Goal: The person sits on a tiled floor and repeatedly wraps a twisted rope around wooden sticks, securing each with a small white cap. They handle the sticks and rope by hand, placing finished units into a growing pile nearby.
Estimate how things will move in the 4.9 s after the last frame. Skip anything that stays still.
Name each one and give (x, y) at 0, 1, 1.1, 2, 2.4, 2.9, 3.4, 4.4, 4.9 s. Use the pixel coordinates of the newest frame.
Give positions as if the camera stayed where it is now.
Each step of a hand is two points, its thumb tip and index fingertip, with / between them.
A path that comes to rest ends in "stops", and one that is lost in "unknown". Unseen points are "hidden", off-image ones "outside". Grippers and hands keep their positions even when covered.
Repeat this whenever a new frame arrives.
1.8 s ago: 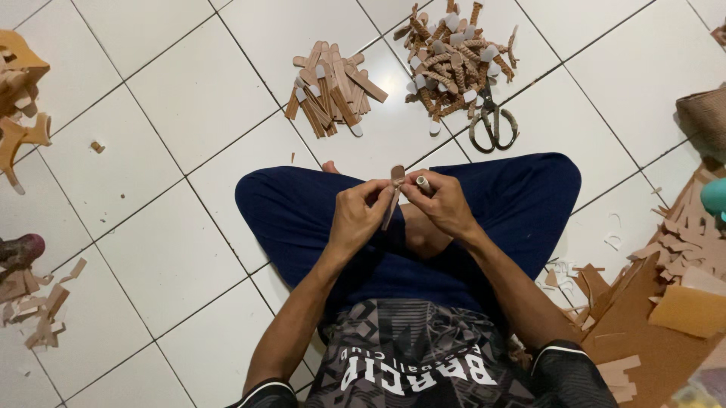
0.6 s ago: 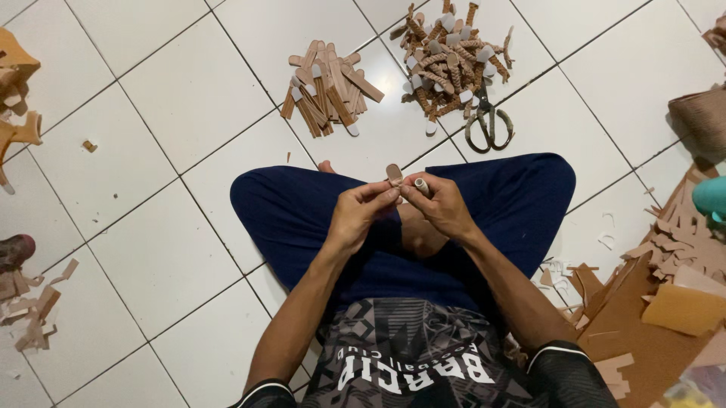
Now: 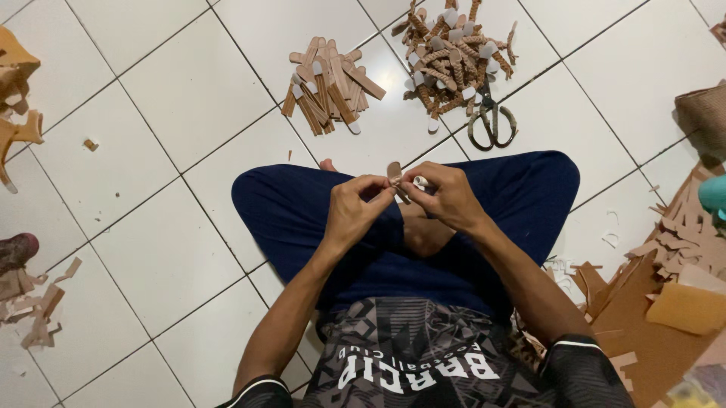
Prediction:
tan braided leather strap: (396, 184) (402, 148) (398, 138) (418, 107) (424, 99) (420, 104) (418, 119) (402, 109) (406, 119)
small white tube tool: (422, 185) (433, 145) (430, 147) (443, 118) (463, 103) (457, 110) (442, 119) stops
left hand: (392, 189)/(389, 183) (399, 154)/(400, 148) (396, 144)/(399, 142) (414, 111)/(416, 116) (418, 110)/(414, 91) (415, 121)/(415, 101) (409, 131)/(408, 120) (400, 122)/(401, 117) (401, 127)/(400, 122)
right hand: (404, 186)/(404, 177) (413, 140)/(403, 143) (411, 144)/(404, 140) (424, 115)/(432, 102) (434, 102)/(427, 95) (427, 117)/(424, 110) (422, 123)/(419, 119) (411, 125)/(408, 117) (413, 128)/(415, 122)

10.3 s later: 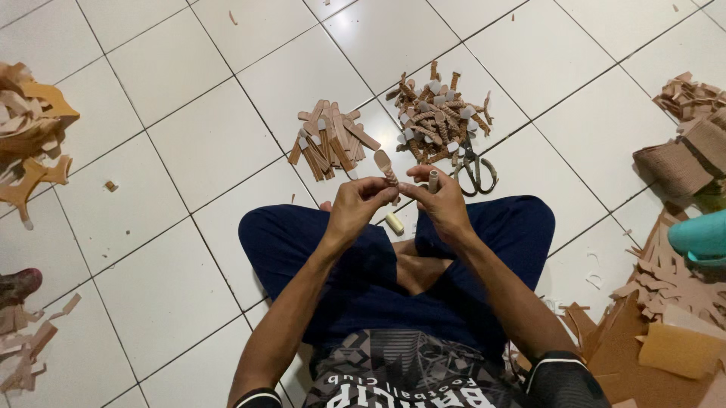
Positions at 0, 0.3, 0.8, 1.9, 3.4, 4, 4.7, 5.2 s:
tan braided leather strap: (390, 176) (406, 173) (389, 169) (393, 164) (385, 181) (389, 175) (390, 185) (387, 181)
small white tube tool: (433, 180) (429, 180) (423, 186) (425, 188) (426, 195) (430, 204) (419, 203) (421, 197)
left hand: (396, 189)/(398, 184) (399, 193)/(398, 186) (390, 185)/(388, 179) (394, 187)/(394, 176) (387, 202)/(390, 197) (392, 194)/(394, 192) stops
right hand: (404, 184)/(406, 180) (401, 175)/(397, 174) (399, 187)/(398, 181) (404, 188)/(400, 184) (400, 197)/(398, 191) (404, 199)/(400, 196) (402, 204)/(401, 201) (401, 194)/(400, 191)

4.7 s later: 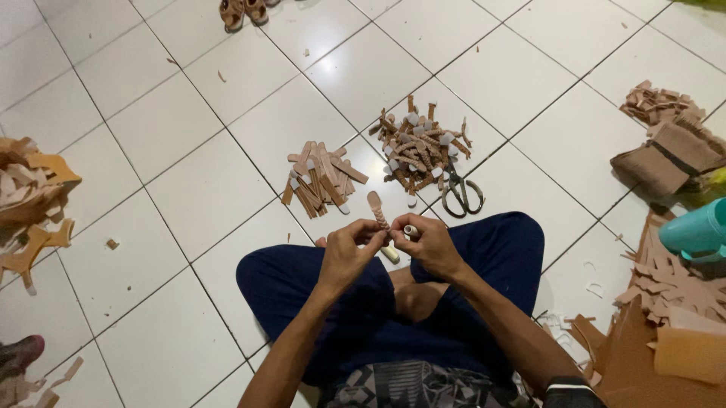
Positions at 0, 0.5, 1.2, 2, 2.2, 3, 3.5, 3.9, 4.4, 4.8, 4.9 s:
tan braided leather strap: (380, 216) (377, 213) (378, 217) (374, 215) (370, 202) (386, 233) (391, 255) (384, 249) (371, 231) stops
small white tube tool: (411, 231) (411, 225) (416, 227) (410, 228) (410, 214) (418, 233) (414, 266) (441, 231) (418, 240) (411, 243) (408, 248)
left hand: (383, 234)/(382, 228) (383, 229)/(387, 226) (380, 231)/(376, 214) (382, 234)/(379, 225) (380, 220)/(378, 216) (392, 242)/(377, 232) (388, 260)/(389, 259) (389, 251)/(389, 247) (377, 231)/(376, 226) (375, 231)/(379, 226) (369, 226)/(375, 219)
right hand: (394, 234)/(393, 231) (391, 224)/(391, 222) (392, 229)/(390, 225) (392, 229)/(392, 225) (388, 218)/(386, 220) (396, 236)/(394, 233) (408, 260)/(410, 251) (410, 238)/(418, 239) (395, 239)/(392, 233) (387, 237)/(385, 233) (384, 242)/(382, 237)

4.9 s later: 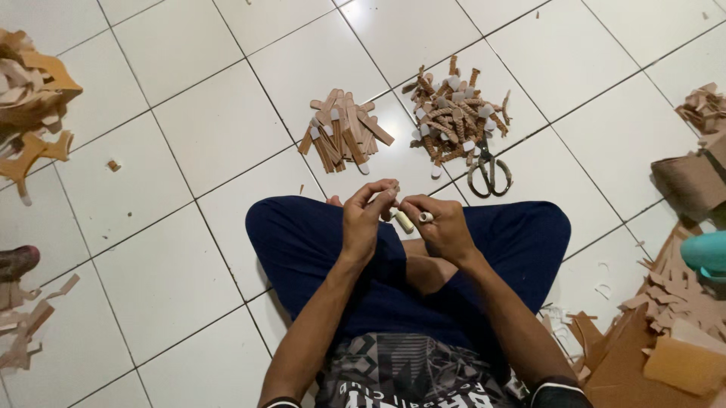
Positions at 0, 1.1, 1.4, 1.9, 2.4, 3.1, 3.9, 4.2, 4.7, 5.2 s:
tan braided leather strap: (392, 198) (426, 227) (418, 206) (403, 211) (408, 197) (403, 207) hidden hidden hidden hidden
small white tube tool: (427, 218) (449, 219) (451, 217) (426, 223) (432, 198) hidden hidden (426, 193) (458, 204) (420, 222)
left hand: (390, 188)/(396, 183) (424, 237)/(425, 230) (414, 207)/(418, 202) (413, 210)/(405, 202) (407, 189)/(390, 157) (410, 213)/(411, 173) (397, 204)/(380, 165) (385, 165)/(382, 155) (396, 166)/(386, 168) (372, 162)/(366, 166)
right hand: (403, 208)/(401, 203) (428, 218)/(426, 217) (424, 207)/(418, 200) (410, 217)/(420, 215) (425, 197)/(423, 196) (409, 210)/(414, 198) (391, 237)/(384, 223) (427, 193)/(415, 188) (452, 194)/(430, 198) (406, 218)/(398, 223)

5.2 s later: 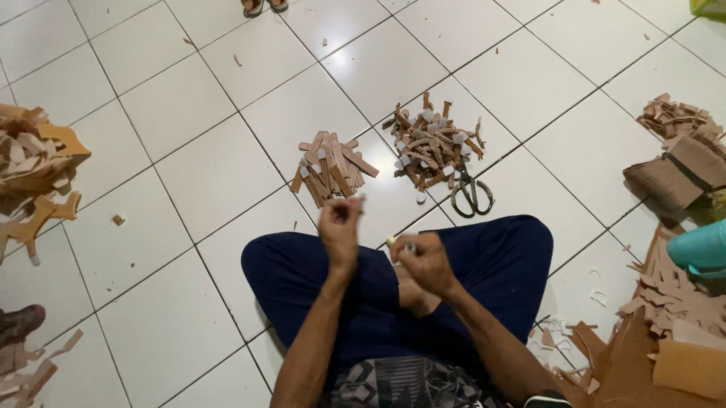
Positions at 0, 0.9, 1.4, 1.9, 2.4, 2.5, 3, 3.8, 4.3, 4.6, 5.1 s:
tan braided leather strap: hidden (396, 216) (433, 180) hidden hidden hidden hidden hidden hidden hidden hidden
flat tan slit leather strap: (341, 181) (341, 181) (350, 173) (390, 236) (392, 239) (392, 240) (395, 244) stops
small white tube tool: (410, 248) hidden hidden (415, 224) (416, 225) (416, 225) (416, 231) (415, 233) (416, 232) (415, 234) (422, 227)
left hand: (359, 196)/(354, 200) (349, 197)/(347, 179) (372, 186)/(367, 178) (386, 221)/(392, 222) (389, 228)/(385, 225) (388, 229)/(385, 225) (388, 232)/(392, 231) (388, 237)/(387, 236) (387, 234)/(390, 235) (388, 236)/(383, 234) (393, 240)/(393, 236)
right hand: (396, 246)/(389, 252) (394, 216)/(395, 196) (422, 165)/(429, 167) (393, 222)/(393, 223) (397, 225)/(393, 230) (396, 225)/(394, 230) (398, 231)/(399, 226) (397, 235)/(398, 237) (398, 234)/(398, 236) stops

